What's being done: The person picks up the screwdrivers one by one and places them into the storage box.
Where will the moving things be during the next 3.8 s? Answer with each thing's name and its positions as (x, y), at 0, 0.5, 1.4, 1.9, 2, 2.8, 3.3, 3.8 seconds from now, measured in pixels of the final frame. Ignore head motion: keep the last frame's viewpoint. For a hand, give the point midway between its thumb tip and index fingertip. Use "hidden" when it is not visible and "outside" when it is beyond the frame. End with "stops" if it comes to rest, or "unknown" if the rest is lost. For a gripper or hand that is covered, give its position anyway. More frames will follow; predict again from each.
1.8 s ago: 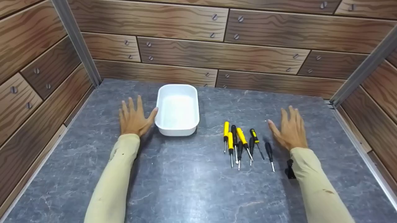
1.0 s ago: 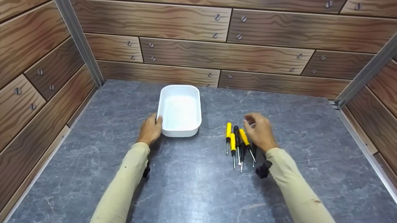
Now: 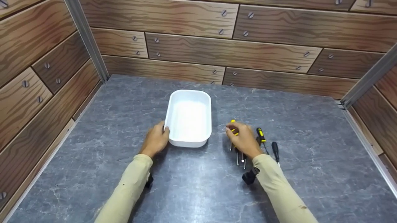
white plastic storage box: (189, 118) (196, 126) (201, 134) stops
left hand: (175, 127) (181, 134) (187, 140) (202, 144) (203, 146) (202, 149) stops
right hand: (231, 130) (228, 129) (227, 133) (226, 134) (227, 134) (261, 138) (278, 146) (278, 151)

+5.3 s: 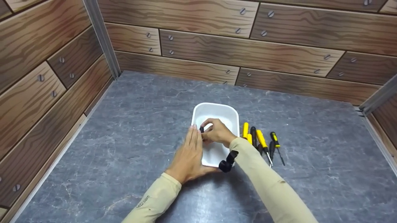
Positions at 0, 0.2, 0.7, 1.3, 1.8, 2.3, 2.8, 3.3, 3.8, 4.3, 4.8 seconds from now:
black screwdriver with yellow markings: hidden hidden hidden hidden hidden hidden hidden (278, 135) (285, 132) (254, 123) (219, 127)
right hand: (206, 135) (205, 135) (203, 135) (206, 133) (229, 117) (267, 125) (277, 134) (278, 138) (284, 135) (258, 118) (226, 120)

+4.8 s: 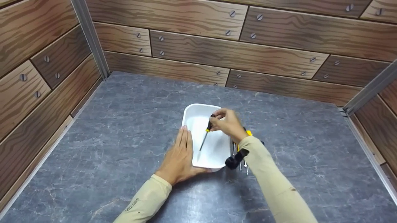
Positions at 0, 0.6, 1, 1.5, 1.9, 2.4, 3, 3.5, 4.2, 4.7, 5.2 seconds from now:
black screwdriver with yellow markings: (209, 128) (196, 138) (193, 132) stops
small black screwdriver: (261, 152) (261, 152) (261, 152) (261, 152) (261, 152) (261, 152) (261, 152) (261, 152) (265, 156) (269, 145) (236, 126)
right hand: (216, 121) (202, 132) (197, 136) (197, 137) (196, 136) (202, 131) (255, 116) (270, 137) (265, 149) (270, 138) (242, 121)

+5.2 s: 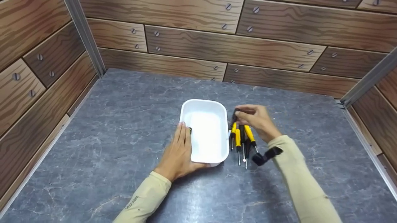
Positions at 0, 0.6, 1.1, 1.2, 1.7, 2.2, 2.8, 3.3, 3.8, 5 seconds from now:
small black screwdriver: (234, 120) (200, 133) (194, 139) stops
yellow-handled screwdriver: (251, 136) (251, 136) (251, 136) (251, 136) (251, 136) (251, 136) (251, 136) (251, 136) (252, 137) (252, 125)
right hand: (240, 115) (208, 126) (201, 132) (201, 132) (199, 135) (203, 127) (242, 109) (255, 128) (252, 135) (258, 119)

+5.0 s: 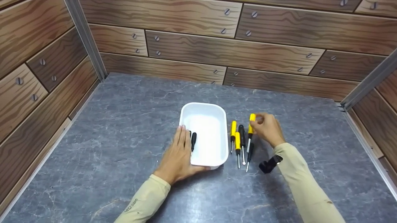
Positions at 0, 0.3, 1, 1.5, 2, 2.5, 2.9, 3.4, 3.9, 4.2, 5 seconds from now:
yellow-handled screwdriver: (251, 128) (242, 121) (208, 127) (200, 139) (199, 143) stops
small black screwdriver: (250, 154) (250, 154) (250, 154) (250, 154) (250, 154) (250, 154) (250, 154) (250, 154) (250, 154) (250, 153) (254, 145)
right hand: (257, 122) (248, 114) (215, 120) (206, 132) (204, 136) (203, 136) (209, 122) (243, 110) (258, 134) (254, 146) (256, 140)

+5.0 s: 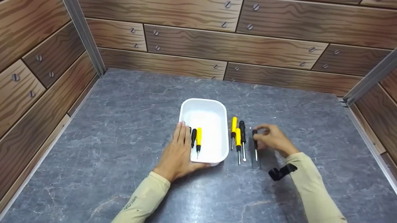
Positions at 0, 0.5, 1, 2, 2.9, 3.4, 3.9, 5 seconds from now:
small black screwdriver: (255, 141) (230, 123) (208, 132) (204, 141) stops
right hand: (257, 136) (235, 119) (214, 127) (211, 136) (221, 112) (248, 117) (247, 128) (255, 124)

